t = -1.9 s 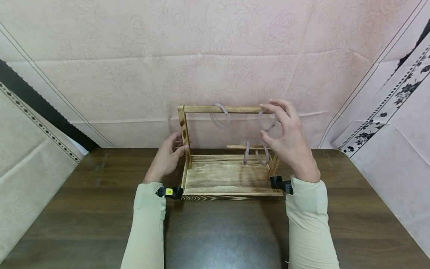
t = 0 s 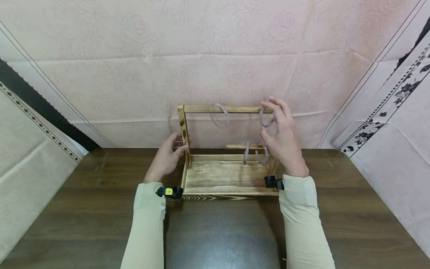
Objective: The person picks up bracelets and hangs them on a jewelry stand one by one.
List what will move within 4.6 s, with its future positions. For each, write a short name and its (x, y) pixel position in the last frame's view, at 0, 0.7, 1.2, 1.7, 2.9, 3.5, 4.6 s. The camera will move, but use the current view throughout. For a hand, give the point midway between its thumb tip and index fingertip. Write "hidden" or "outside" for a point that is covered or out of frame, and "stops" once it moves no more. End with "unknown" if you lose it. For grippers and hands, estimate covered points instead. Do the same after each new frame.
pale lavender translucent bangle: (267, 117) (262, 116) (261, 115) (257, 116) (246, 116) (242, 117) (241, 121)
right hand: (261, 116) (256, 116) (256, 115) (252, 116) (240, 118) (236, 119) (234, 121)

